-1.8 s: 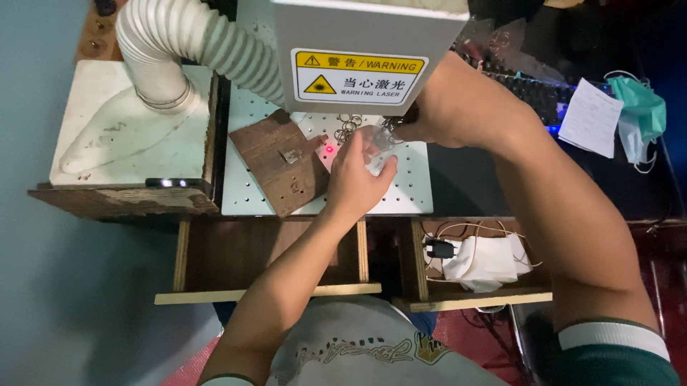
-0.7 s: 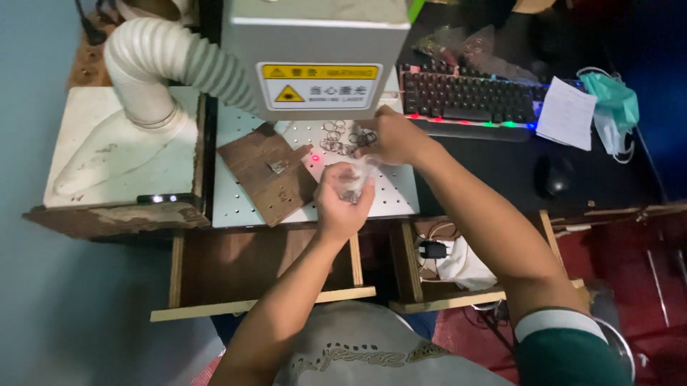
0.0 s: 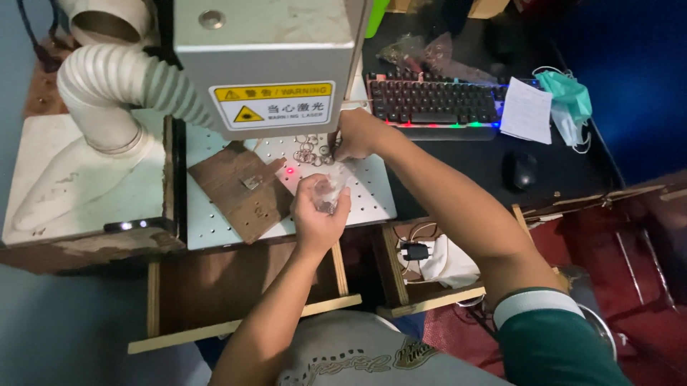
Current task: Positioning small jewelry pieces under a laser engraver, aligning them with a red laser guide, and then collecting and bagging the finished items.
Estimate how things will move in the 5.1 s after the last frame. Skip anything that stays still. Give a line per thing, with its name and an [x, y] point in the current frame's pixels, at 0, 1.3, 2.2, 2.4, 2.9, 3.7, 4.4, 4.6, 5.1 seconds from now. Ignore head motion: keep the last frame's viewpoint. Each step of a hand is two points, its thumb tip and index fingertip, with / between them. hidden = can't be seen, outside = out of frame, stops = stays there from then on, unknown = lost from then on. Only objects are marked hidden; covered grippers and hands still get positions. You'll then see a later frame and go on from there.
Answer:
small clear plastic bag: [328, 191] [335, 188] [336, 183] [338, 183] [337, 183] [331, 189] [335, 189] [348, 187] [346, 240]
bunch of metal rings: [334, 144] [351, 140] [359, 152] [360, 157] [349, 161] [332, 164] hidden hidden hidden
left hand: [345, 188]/[327, 179] [348, 190]/[325, 172] [356, 185]/[326, 159] [357, 186]/[330, 161] [354, 184]/[329, 164] [353, 189]/[333, 170] [364, 215]/[314, 181] [320, 243]/[323, 223] [307, 227]/[346, 236]
right hand: [331, 157]/[331, 140] [349, 144]/[326, 113] [354, 153]/[355, 146] [354, 160]/[350, 153] [351, 161]/[347, 154] [328, 160]/[323, 159] [358, 178]/[353, 175] [373, 191]/[371, 182] [296, 169]/[282, 150]

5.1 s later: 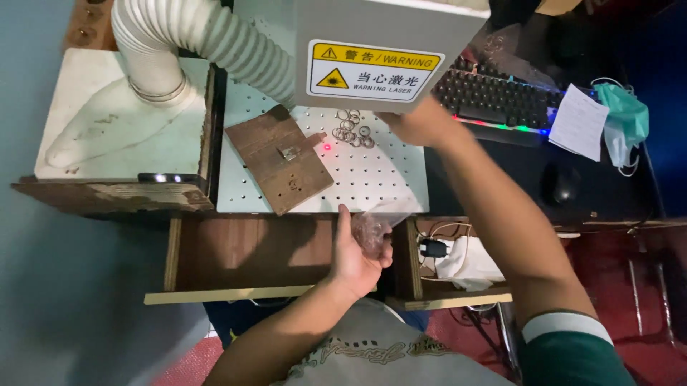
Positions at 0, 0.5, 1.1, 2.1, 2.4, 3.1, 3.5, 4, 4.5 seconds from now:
small clear plastic bag: [378, 225] [357, 234] [356, 227] [355, 227] [349, 226] [358, 221] [359, 217] [366, 208] [368, 206]
bunch of metal rings: [365, 137] [365, 137] [369, 126] [379, 137] [379, 137] [403, 165] [395, 194] [394, 188] [394, 194]
left hand: [340, 205]/[378, 221] [331, 210]/[355, 225] [334, 209]/[355, 224] [331, 205]/[353, 221] [311, 206]/[351, 219] [345, 229]/[352, 221] [358, 221]/[351, 218] [358, 209]/[355, 213] [354, 209]/[358, 205]
right hand: [352, 145]/[338, 121] [362, 125]/[361, 122] [371, 127]/[370, 119] [376, 155]/[372, 143] [382, 143]/[376, 145] [402, 175]/[404, 167] [399, 194]/[396, 198] [399, 190]/[391, 188] [397, 196]/[394, 192]

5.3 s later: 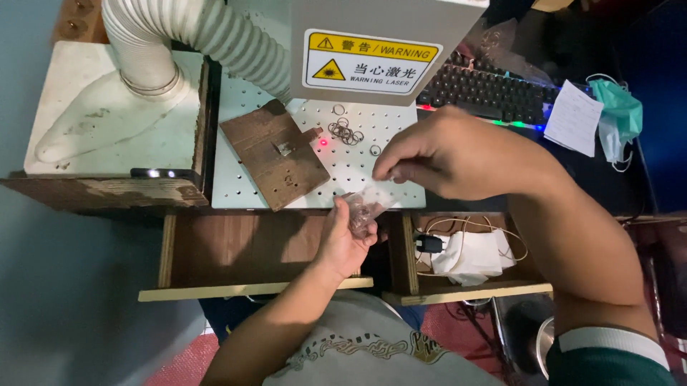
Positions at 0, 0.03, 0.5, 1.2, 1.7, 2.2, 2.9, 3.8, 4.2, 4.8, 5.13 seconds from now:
small clear plastic bag: [366, 208] [364, 211] [354, 226] [346, 225] [344, 219] [344, 218] [352, 206] [361, 198] [366, 200] [363, 215] [359, 224]
bunch of metal rings: [343, 131] [343, 131] [343, 131] [346, 133] [356, 128] [363, 125] [393, 119] [383, 172] [386, 183] hidden hidden
left hand: [336, 199]/[362, 198] [335, 200]/[360, 200] [324, 216]/[344, 229] [320, 211]/[338, 224] [318, 210]/[338, 219] [316, 208]/[338, 220] [332, 211]/[340, 208] [338, 197]/[350, 201] [339, 198]/[353, 203] [332, 206]/[350, 219] [333, 207]/[353, 223]
right hand: [398, 171]/[378, 178] [400, 162]/[382, 169] [374, 150]/[371, 144] [348, 144]/[328, 133] [358, 149]/[348, 140] [359, 139]/[353, 125] [398, 130]/[381, 100] [387, 180]/[369, 168] [401, 172]/[382, 181] [386, 131]/[371, 122] [363, 144]/[354, 134]

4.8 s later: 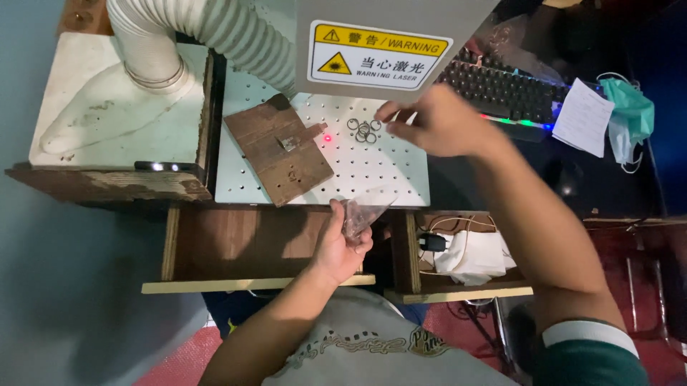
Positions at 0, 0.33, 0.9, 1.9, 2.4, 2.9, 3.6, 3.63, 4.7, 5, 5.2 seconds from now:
small clear plastic bag: [365, 211] [360, 220] [358, 210] [356, 212] [352, 212] [348, 211] [350, 209] [351, 209] [399, 202] [398, 207] [401, 201]
small bunch of metal rings: [364, 130] [362, 132] [382, 133] hidden hidden hidden hidden hidden hidden hidden hidden
left hand: [334, 202]/[352, 214] [335, 203]/[355, 218] [328, 198]/[349, 215] [323, 200]/[345, 217] [322, 200]/[343, 211] [320, 199]/[339, 213] [319, 198]/[341, 210] [321, 198]/[343, 210] [381, 231]/[376, 207] [386, 235]/[374, 207] [375, 231]/[368, 207]
right hand: [390, 126]/[375, 116] [367, 139]/[358, 129] [377, 128]/[376, 119] [389, 132]/[383, 121] [377, 145]/[379, 130] [363, 135]/[363, 124] [366, 168]/[369, 160] [369, 174]/[372, 166] [417, 178]/[429, 174] [419, 182]/[427, 178] [435, 162]/[440, 161]

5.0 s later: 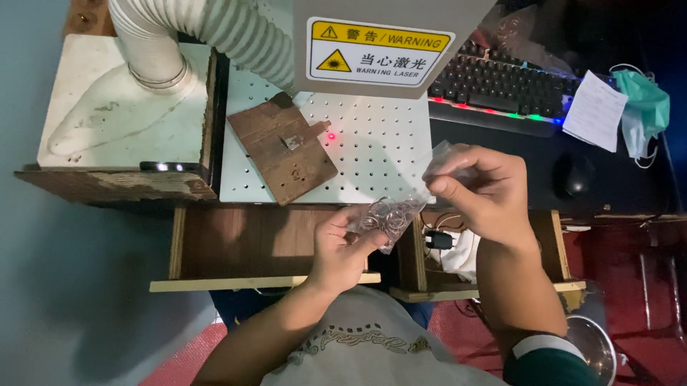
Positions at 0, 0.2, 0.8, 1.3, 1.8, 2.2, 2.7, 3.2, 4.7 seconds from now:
small clear plastic bag: [400, 206] [404, 200] [410, 195] [510, 153] [644, 75] [588, 60] hidden hidden [599, 56]
clear plastic bag of metal rings: [540, 55] [540, 55] [540, 55] [540, 55] [540, 55] [540, 55] [540, 55] [555, 26] [425, 186]
left hand: [389, 234]/[376, 206] [377, 231]/[370, 206] [389, 223]/[360, 182] [359, 243]/[361, 223] [311, 250]/[310, 237] [306, 250]/[307, 241] [300, 249]/[301, 241] [288, 248]/[291, 241] [386, 216]/[388, 187]
right hand: [421, 181]/[429, 177] [437, 160]/[443, 160] [430, 194]/[446, 174] [554, 128]/[552, 125] outside [609, 65]/[611, 52] [542, 68]/[547, 34] outside [496, 181]/[492, 169]

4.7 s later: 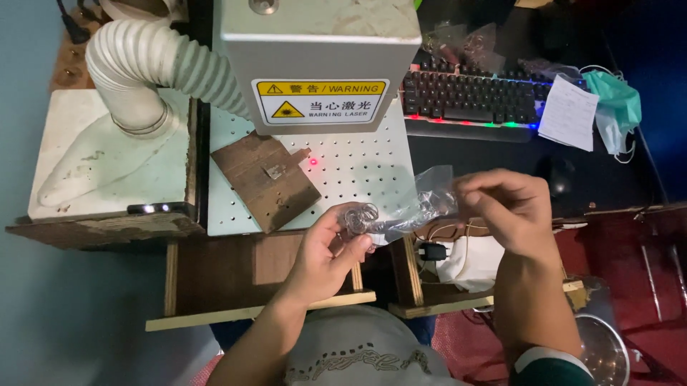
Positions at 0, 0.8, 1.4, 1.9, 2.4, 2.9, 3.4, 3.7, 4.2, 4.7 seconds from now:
clear plastic bag of metal rings: [395, 209] [382, 215] [378, 214] [373, 202] [375, 207] [372, 219] [367, 222] [360, 222] [365, 231] [371, 229]
left hand: [365, 240]/[365, 210] [359, 241]/[359, 200] [351, 234]/[349, 194] [350, 238]/[343, 188] [350, 238]/[342, 193] [348, 243]/[345, 201] [353, 249]/[352, 204] [353, 244]/[349, 205] [359, 245]/[355, 206] [364, 240]/[355, 210]
right hand: [468, 196]/[463, 185] [427, 219]/[429, 197] [452, 207]/[439, 205] [426, 220]/[428, 204] [435, 207]/[437, 201] [426, 217]/[429, 202] [410, 215]/[395, 211] [415, 233]/[389, 218] [403, 239]/[374, 242] [415, 239]/[378, 229]

